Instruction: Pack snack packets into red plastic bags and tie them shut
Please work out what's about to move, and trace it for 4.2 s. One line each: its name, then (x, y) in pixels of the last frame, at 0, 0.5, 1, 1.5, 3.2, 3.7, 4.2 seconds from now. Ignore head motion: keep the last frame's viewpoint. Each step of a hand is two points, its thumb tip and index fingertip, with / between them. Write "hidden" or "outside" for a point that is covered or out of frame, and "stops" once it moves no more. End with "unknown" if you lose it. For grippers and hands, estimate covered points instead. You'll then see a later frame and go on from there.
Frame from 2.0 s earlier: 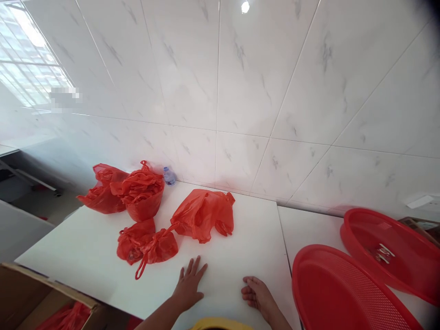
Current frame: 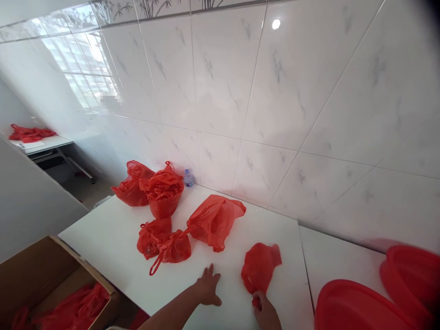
empty red plastic bag: (260, 266) (257, 282) (261, 276) (266, 285) (260, 289) (251, 292) (245, 295)
left hand: (222, 314)/(219, 274) (234, 289)/(233, 273) (224, 247)/(226, 245) (235, 241)/(228, 255) (233, 250)/(231, 242) unknown
right hand: (254, 306)/(251, 298) (254, 311)/(247, 295) (311, 295)/(307, 292) (315, 283)/(318, 288) unknown

